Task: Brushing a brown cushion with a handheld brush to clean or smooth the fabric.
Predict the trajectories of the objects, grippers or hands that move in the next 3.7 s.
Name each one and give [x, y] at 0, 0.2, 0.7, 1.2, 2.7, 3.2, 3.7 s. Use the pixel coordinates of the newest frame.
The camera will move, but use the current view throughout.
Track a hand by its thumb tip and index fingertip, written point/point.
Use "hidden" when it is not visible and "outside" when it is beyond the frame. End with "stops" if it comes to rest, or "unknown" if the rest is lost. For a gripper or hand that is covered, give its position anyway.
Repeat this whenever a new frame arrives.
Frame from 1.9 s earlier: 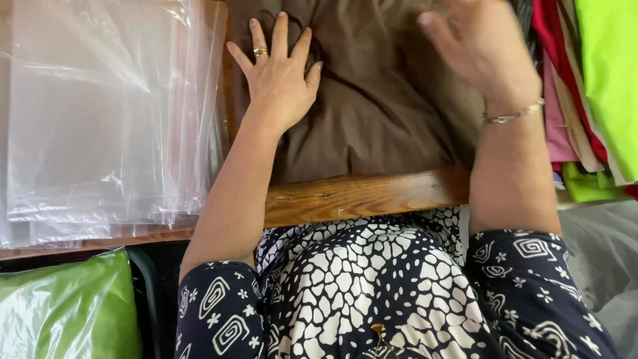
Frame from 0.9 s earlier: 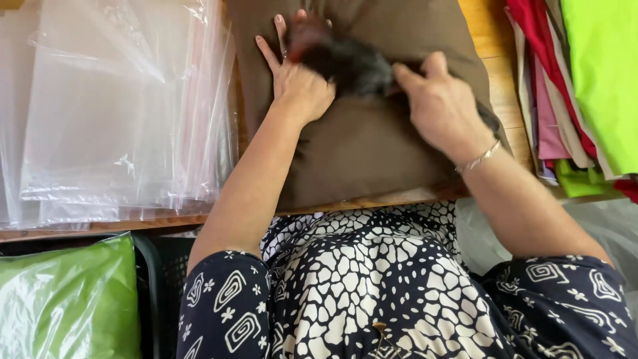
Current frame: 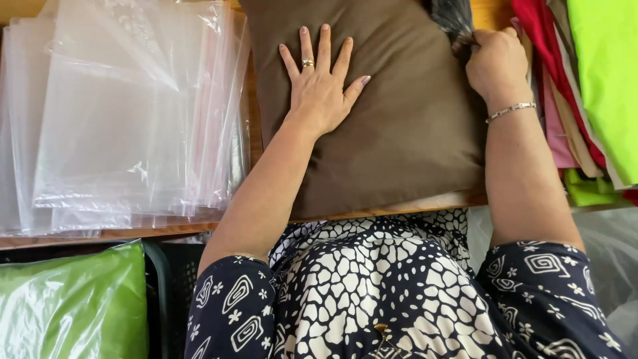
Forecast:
brown cushion: [371, 98] [370, 97] [371, 97] [372, 99] [362, 114] [366, 128] hidden
black feather duster brush: [463, 38] [467, 32] [486, 54] [386, 59] hidden [467, 56] [510, 54]
left hand: [366, 77]/[348, 40] [370, 79]/[347, 38] [381, 105]/[369, 58] [430, 131]/[420, 88] [362, 115]/[336, 114] [369, 103]/[340, 65] unknown
right hand: [484, 50]/[476, 54] [470, 37]/[488, 65] [488, 79]/[518, 80] [418, 60]/[392, 46] unknown

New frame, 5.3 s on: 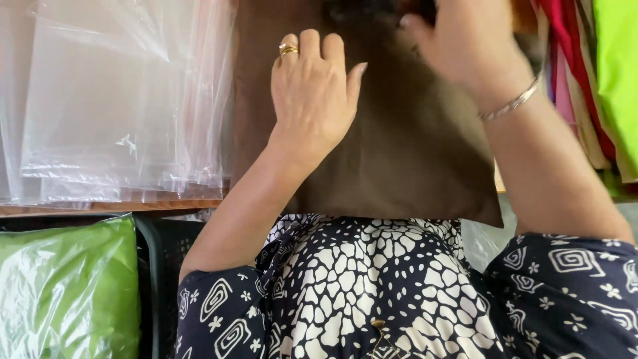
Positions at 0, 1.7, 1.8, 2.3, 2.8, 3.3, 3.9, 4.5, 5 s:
brown cushion: [363, 90] [377, 59] [376, 51] [379, 52] [372, 51] [367, 59] [370, 60] [365, 59] [366, 77]
black feather duster brush: hidden hidden [469, 8] [521, 18] [482, 25] [405, 65] [402, 81] [419, 49] [452, 78]
left hand: [359, 69]/[331, 55] [386, 18]/outside [382, 24]/outside [373, 43]/[349, 5] [353, 34]/outside [345, 30]/outside [350, 33]/outside [370, 36]/[340, 20] [341, 65]/[341, 63]

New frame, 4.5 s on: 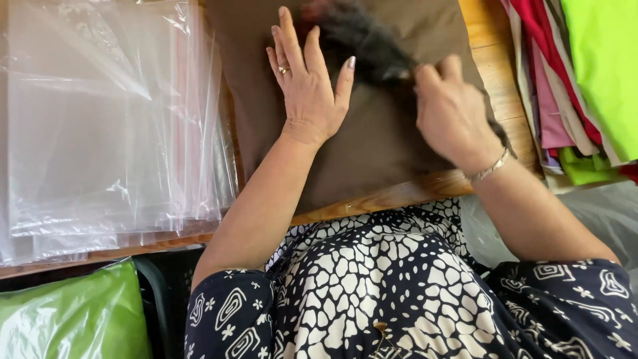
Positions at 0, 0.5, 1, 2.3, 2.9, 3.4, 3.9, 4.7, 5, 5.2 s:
brown cushion: [349, 84] [351, 98] [336, 109] [382, 111] [378, 115] [379, 112] [381, 113] [375, 122] [376, 119] [383, 117]
black feather duster brush: [399, 68] [434, 92] [504, 125] [487, 42] [433, 28] [420, 97] [409, 127] [445, 56] [469, 55] [466, 43]
left hand: [351, 64]/[320, 50] [325, 89]/[325, 88] [303, 67]/[339, 54] [427, 180]/[442, 138] [426, 172]/[433, 125] [396, 121]/[359, 68] [406, 139]/[373, 83] [387, 114]/[354, 71] [368, 99]/[329, 61] [346, 90]/[333, 94]
right hand: [422, 88]/[424, 80] [436, 119]/[444, 110] [490, 151]/[506, 157] [511, 53]/[500, 43] [457, 44]/[445, 33] [451, 120]/[434, 98] [453, 129]/[431, 110] [475, 77]/[462, 63] [460, 84]/[478, 67] [472, 72]/[484, 58]

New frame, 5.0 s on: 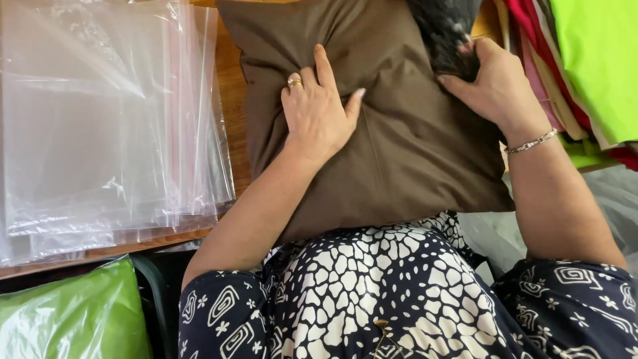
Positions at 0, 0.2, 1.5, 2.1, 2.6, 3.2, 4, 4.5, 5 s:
brown cushion: [367, 110] [374, 108] [363, 86] [371, 88] [364, 128] [362, 122] [368, 121] [365, 98] [330, 93]
black feather duster brush: [457, 45] [453, 32] [473, 20] [475, 38] [394, 91] [385, 71] [491, 37] [487, 54] [483, 71]
left hand: [358, 91]/[319, 54] [337, 83]/[324, 87] [371, 112]/[334, 67] [345, 105]/[337, 81] [354, 65]/[303, 8] [347, 78]/[292, 25] [320, 73]/[306, 79] [310, 43]/[298, 61] [322, 100]/[281, 52]
right hand: [449, 74]/[466, 56] [460, 61]/[471, 46] [496, 53]/[488, 29] [476, 60]/[481, 51] [430, 110]/[418, 77] [431, 85]/[407, 56] [421, 70]/[466, 84] [465, 44]/[459, 21] outside/[485, 6]

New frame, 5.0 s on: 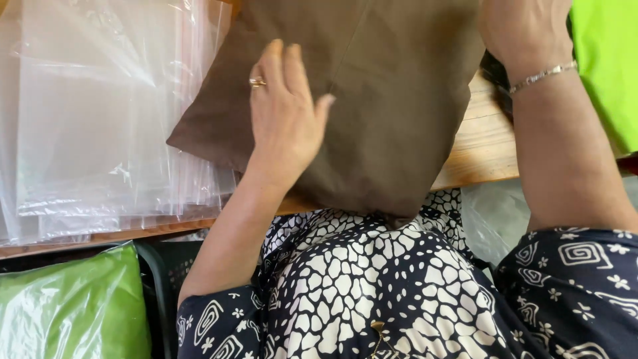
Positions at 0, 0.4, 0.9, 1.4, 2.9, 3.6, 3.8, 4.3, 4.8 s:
brown cushion: [339, 90] [348, 71] [365, 78] [357, 80] [349, 81] [349, 78] stops
black feather duster brush: [495, 75] [506, 31] [497, 37] [465, 32] [443, 29] [456, 32] [457, 31] [458, 25] [459, 23]
left hand: [330, 96]/[292, 46] [347, 96]/[357, 94] [384, 76]/[369, 39] [321, 53]/[271, 27] [344, 42]/[319, 11] stops
right hand: [514, 3]/[501, 9] [512, 64]/[516, 52] [526, 17]/[534, 29] [486, 49]/[483, 39] [458, 37]/[461, 8] [464, 36]/[470, 32] [467, 27]/[478, 10] [459, 30]/[468, 23] [458, 30]/[465, 27]

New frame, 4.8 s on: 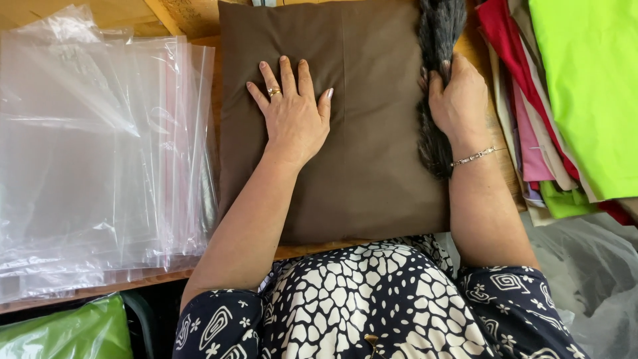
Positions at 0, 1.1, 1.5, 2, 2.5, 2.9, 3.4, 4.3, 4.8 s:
black feather duster brush: [437, 72] [437, 70] [437, 72] [437, 72] [437, 70] [437, 69] [395, 92] [349, 116] [450, 88]
left hand: [327, 91]/[301, 64] [327, 92]/[301, 64] [327, 92]/[301, 64] [328, 92]/[302, 65] [328, 92]/[300, 64] [327, 92]/[301, 64] [325, 91]/[299, 65] [310, 113]/[299, 71] [327, 94]/[301, 66]
right hand: [437, 75]/[444, 72] [436, 76]/[441, 69] [436, 75]/[442, 71] [436, 76]/[442, 68] [435, 66]/[442, 74] [435, 71]/[442, 71] [401, 89]/[408, 54] [378, 149]/[360, 110] [467, 92]/[471, 61]

